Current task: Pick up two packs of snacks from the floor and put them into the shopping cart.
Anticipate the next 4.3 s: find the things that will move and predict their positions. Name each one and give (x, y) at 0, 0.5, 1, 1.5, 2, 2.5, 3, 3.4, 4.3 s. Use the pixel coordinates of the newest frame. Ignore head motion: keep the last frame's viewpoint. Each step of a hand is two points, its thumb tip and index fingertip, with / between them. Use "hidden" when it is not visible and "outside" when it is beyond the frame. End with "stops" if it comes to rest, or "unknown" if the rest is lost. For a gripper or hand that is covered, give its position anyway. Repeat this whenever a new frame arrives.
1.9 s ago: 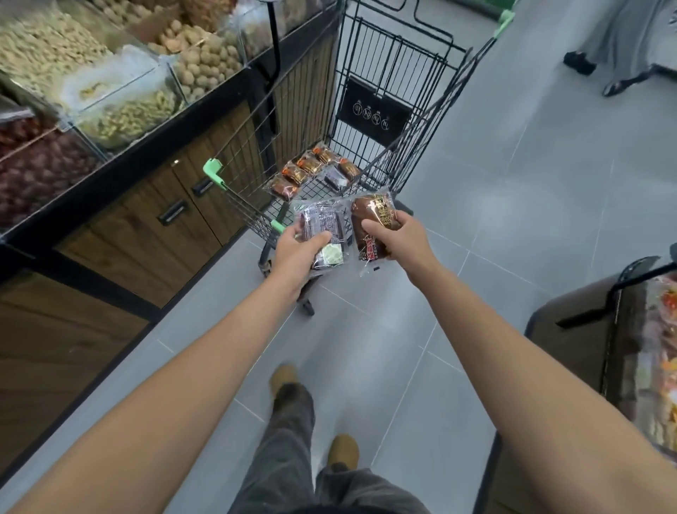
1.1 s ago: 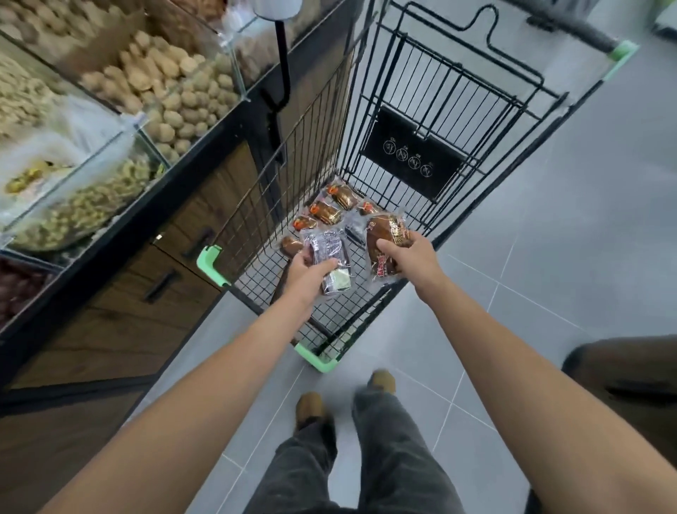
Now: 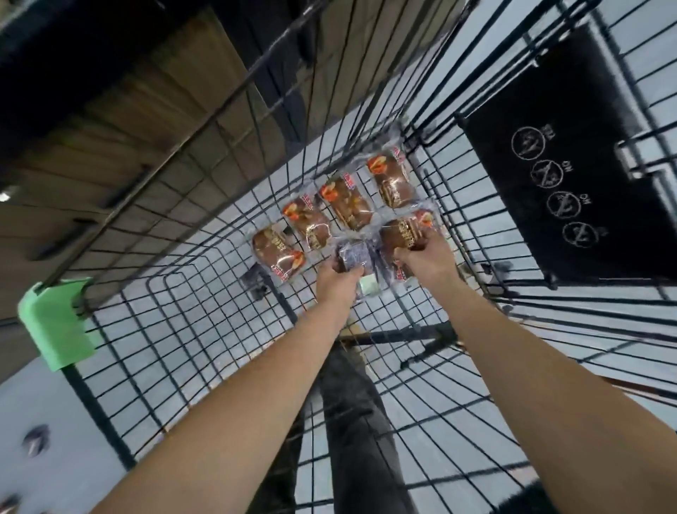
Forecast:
dark snack pack with white label: (358, 265) (348, 256) (351, 251) (355, 246) stops
brown snack pack: (402, 246) (403, 226) (411, 239) stops
left hand: (363, 267)/(347, 261) (353, 263)/(330, 247) (209, 365)/(191, 331) outside outside outside outside outside outside
right hand: (394, 251)/(406, 234) (398, 243)/(408, 220) (254, 342)/(265, 310) outside outside outside outside outside outside

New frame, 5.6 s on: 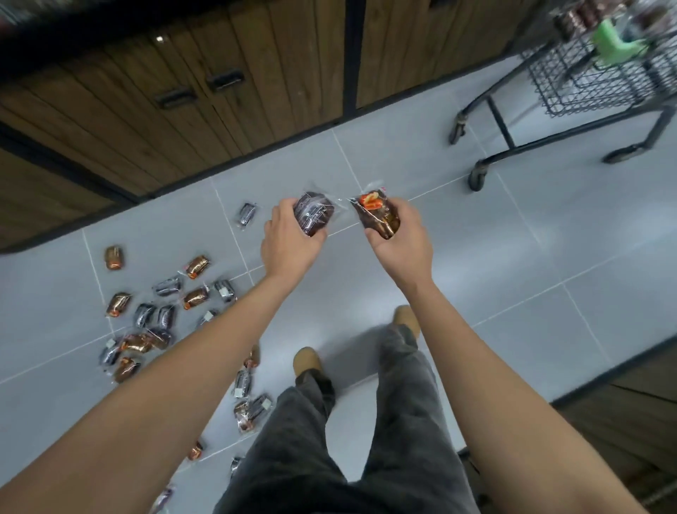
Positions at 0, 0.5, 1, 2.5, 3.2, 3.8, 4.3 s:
dark snack pack in clear wrapper: (313, 212) (536, 152) outside (592, 22) (577, 34) hidden hidden
brown snack pack with orange print: (377, 213) (644, 152) outside outside (612, 19) outside hidden
left hand: (325, 226)/(299, 202) (551, 168)/(517, 143) outside/(653, 67) (613, 19)/(576, 28) (596, 31)/(563, 35) outside (525, 62)/(487, 77)
right hand: (369, 229)/(384, 200) (614, 169)/(635, 148) outside (622, 13)/(629, 10) (607, 26)/(606, 20) outside (535, 33)/(515, 35)

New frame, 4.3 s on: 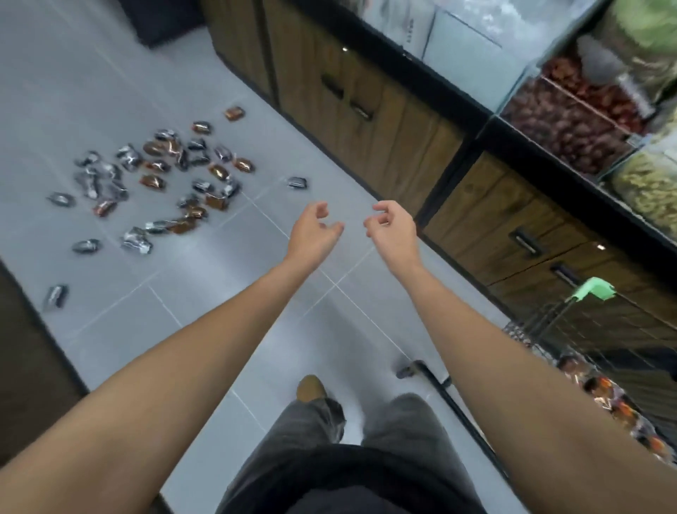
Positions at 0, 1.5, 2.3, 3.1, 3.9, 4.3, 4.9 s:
brown snack pack with orange print: (182, 225) (182, 225) (182, 225) (182, 226) (134, 156) (99, 97) (130, 68)
brown snack pack with orange print: (195, 213) (195, 213) (195, 213) (196, 216) (166, 148) (140, 83) (169, 64)
left hand: (341, 222)/(326, 205) (115, 136)/(101, 133) (165, 195)/(157, 187) (186, 229)/(179, 221) (139, 149)/(128, 152) (98, 86)/(93, 90) (131, 54)/(133, 56)
right hand: (370, 222)/(370, 213) (142, 116)/(141, 113) (167, 181)/(170, 177) (199, 223)/(198, 208) (161, 155)/(173, 141) (129, 90)/(149, 78) (151, 74)/(180, 65)

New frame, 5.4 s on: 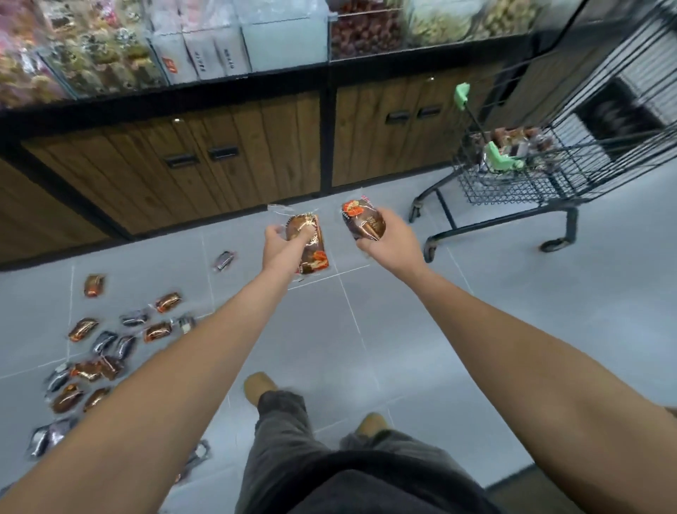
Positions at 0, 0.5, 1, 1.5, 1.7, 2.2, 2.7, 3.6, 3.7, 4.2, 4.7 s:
brown snack pack with orange print: (307, 243) (467, 224) (529, 163) (557, 115) (549, 106) (524, 122) (498, 147) (500, 125) (498, 127) (498, 127) hidden
brown snack pack with orange print: (363, 219) (539, 211) (588, 149) (605, 105) (599, 96) (554, 114) (513, 142) (511, 123) (510, 123) (510, 123) hidden
left hand: (310, 227)/(286, 227) (486, 206)/(457, 203) (549, 141)/(525, 144) (578, 92)/(556, 98) (570, 84)/(548, 90) (534, 104)/(520, 107) (506, 132)/(493, 139) (508, 121)/(492, 121) (512, 114)/(494, 113) (469, 91)/(444, 88) (377, 190)/(344, 200)
right hand: (355, 240)/(369, 215) (533, 228)/(548, 214) (585, 160)/(598, 147) (604, 110)/(616, 98) (601, 98)/(609, 87) (561, 111)/(564, 107) (518, 137)/(523, 136) (517, 120)/(519, 115) (522, 115)/(521, 109) (491, 71)/(481, 64) (382, 160)/(363, 152)

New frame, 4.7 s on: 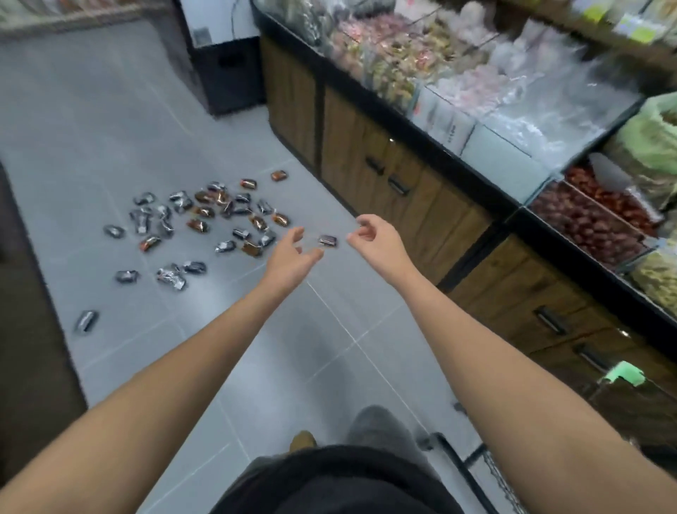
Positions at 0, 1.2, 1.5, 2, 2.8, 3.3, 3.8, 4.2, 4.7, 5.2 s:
dark snack pack with white label: (175, 280) (175, 280) (175, 280) (175, 280) (175, 275) (170, 258) (140, 204) (160, 140) (223, 136) (301, 254)
dark snack pack with white label: (194, 267) (194, 267) (194, 267) (194, 267) (192, 268) (196, 251) (179, 205) (198, 156) (246, 161) (328, 299)
left hand: (321, 250)/(303, 230) (80, 189)/(69, 189) (125, 216)/(120, 216) (170, 266)/(154, 271) (181, 275)/(173, 280) (177, 260)/(170, 261) (149, 206)/(142, 210) (168, 147)/(167, 148) (228, 149)/(235, 143) (301, 263)/(312, 252)
right hand: (347, 238)/(355, 224) (110, 170)/(119, 167) (138, 204)/(145, 201) (175, 257)/(182, 251) (190, 274)/(199, 266) (192, 257)/(202, 254) (174, 212)/(189, 211) (191, 165)/(207, 169) (241, 172)/(253, 177) (315, 295)/(328, 310)

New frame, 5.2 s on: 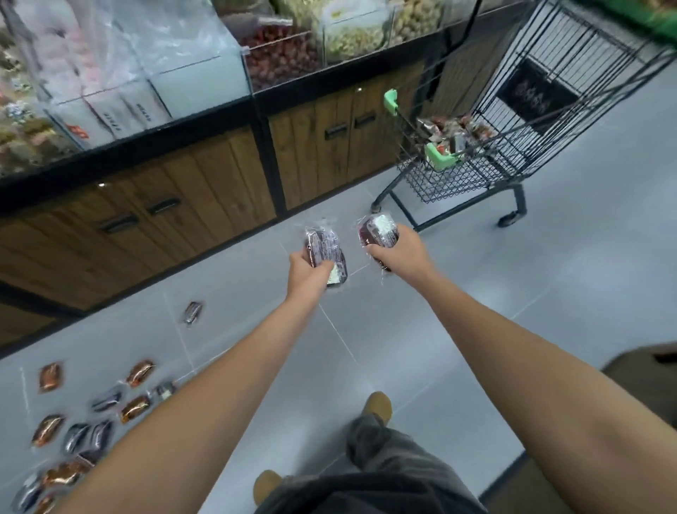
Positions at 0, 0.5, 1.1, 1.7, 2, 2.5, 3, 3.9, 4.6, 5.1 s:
dark snack pack with white label: (326, 254) (424, 191) (474, 106) (487, 80) (478, 114) (466, 163) (465, 160) (523, 91) hidden hidden
dark snack pack with white label: (380, 232) (471, 175) (508, 99) (508, 78) (496, 109) (476, 164) (473, 165) (535, 86) hidden hidden
left hand: (329, 261)/(313, 253) (422, 199)/(409, 197) (477, 105)/(459, 110) (484, 91)/(478, 86) (480, 119)/(470, 124) (472, 161)/(456, 169) (467, 159)/(456, 161) (432, 131)/(412, 133) (377, 314)/(350, 328) outside
right hand: (368, 248)/(379, 242) (460, 186)/(468, 185) (499, 103)/(509, 108) (502, 82)/(509, 86) (492, 114)/(499, 116) (472, 162)/(479, 163) (472, 159)/(476, 159) (441, 110)/(429, 107) (369, 268)/(354, 268) (169, 453)/(146, 459)

